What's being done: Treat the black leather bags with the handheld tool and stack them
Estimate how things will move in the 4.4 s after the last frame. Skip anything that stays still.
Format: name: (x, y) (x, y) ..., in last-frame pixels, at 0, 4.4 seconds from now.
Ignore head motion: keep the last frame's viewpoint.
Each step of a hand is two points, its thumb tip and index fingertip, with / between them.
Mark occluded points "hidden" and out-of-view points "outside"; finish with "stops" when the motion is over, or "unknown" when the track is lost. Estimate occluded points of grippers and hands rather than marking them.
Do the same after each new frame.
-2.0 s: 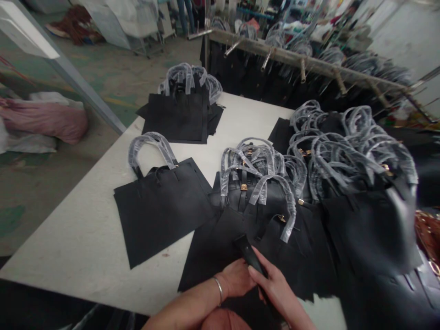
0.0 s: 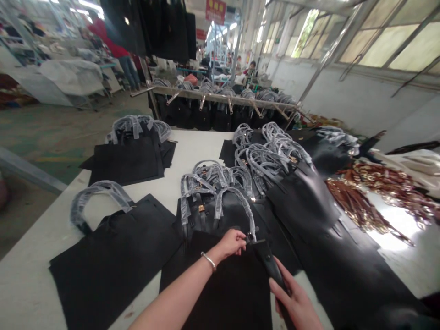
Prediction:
black leather bag with wrapped handles: (223, 280) (98, 278)
left hand: (248, 244)/(249, 245) (208, 264)/(209, 250)

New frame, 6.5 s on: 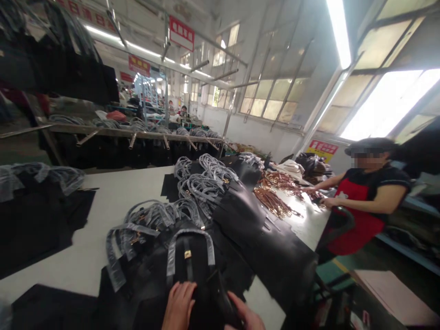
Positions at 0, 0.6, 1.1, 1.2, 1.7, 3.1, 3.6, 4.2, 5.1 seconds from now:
black handheld nozzle tool: hidden (197, 324) (186, 306) (187, 315) (182, 301) hidden (249, 300) (223, 312) (207, 310)
black leather bag with wrapped handles: (189, 307) outside outside outside outside outside outside outside outside
left hand: (187, 296)/(195, 285) (156, 310)/(143, 290) unknown

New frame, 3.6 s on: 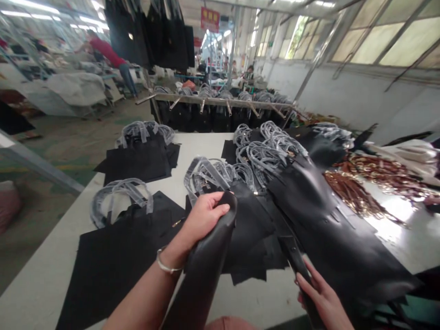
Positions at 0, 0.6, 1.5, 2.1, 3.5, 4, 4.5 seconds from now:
black handheld nozzle tool: (300, 267) (269, 262) (255, 253) (250, 246) hidden hidden (248, 264)
black leather bag with wrapped handles: (206, 257) (226, 269) (221, 268) (222, 269) hidden hidden (223, 274)
left hand: (234, 206)/(238, 197) (237, 265)/(240, 249) stops
right hand: (297, 273)/(301, 260) (263, 255)/(265, 247) (249, 251)/(251, 242) (246, 249)/(250, 238) unknown

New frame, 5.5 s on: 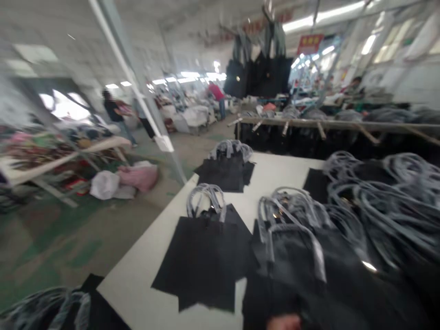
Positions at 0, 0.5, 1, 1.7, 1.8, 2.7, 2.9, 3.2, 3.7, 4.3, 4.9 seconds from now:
black handheld nozzle tool: hidden hidden outside outside outside outside (324, 325) outside (276, 314) outside (303, 315)
black leather bag with wrapped handles: (296, 307) outside outside outside outside outside outside outside outside outside outside

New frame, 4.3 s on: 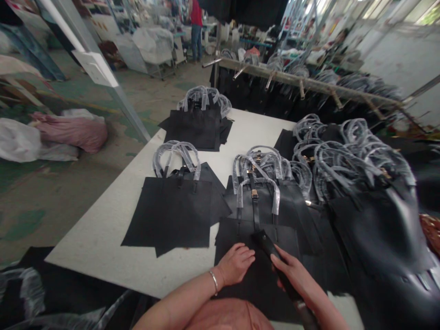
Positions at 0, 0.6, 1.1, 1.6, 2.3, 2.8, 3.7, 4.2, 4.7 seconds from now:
black handheld nozzle tool: (272, 253) (263, 243) (279, 260) (298, 280) (320, 296) (340, 301) (306, 277) (317, 271) (329, 283)
black leather bag with wrapped handles: (257, 266) (253, 258) (254, 257) (189, 211) (177, 208) stops
black leather bag with wrapped handles: (269, 204) (269, 204) (269, 204) (269, 204) (275, 219) (274, 232) (273, 277) (276, 282) (279, 279)
left hand: (249, 265)/(256, 260) (243, 226)/(237, 215) (254, 230)/(249, 224) (180, 178)/(175, 171) (269, 205)/(263, 189) (272, 215)/(266, 196) (284, 274)/(277, 246) (282, 272)/(277, 246) (281, 271)/(287, 251)

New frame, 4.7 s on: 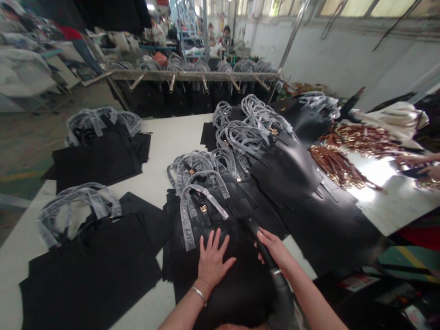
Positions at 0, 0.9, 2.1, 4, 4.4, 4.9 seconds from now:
black handheld nozzle tool: (261, 244) (309, 298) (308, 302) (302, 320) (258, 271) (238, 266)
black leather bag with wrapped handles: (221, 272) (224, 274) (230, 275) (229, 276) (225, 283) (211, 286)
left hand: (232, 258)/(230, 237) (236, 260)/(245, 247) (270, 260)/(275, 265) (274, 284)/(282, 259) (226, 280)/(232, 267) (211, 286)/(217, 274)
right hand: (257, 233)/(254, 230) (314, 297)/(309, 288) (320, 315)/(307, 296) outside/(301, 311) (257, 270)/(256, 257) (237, 264)/(237, 251)

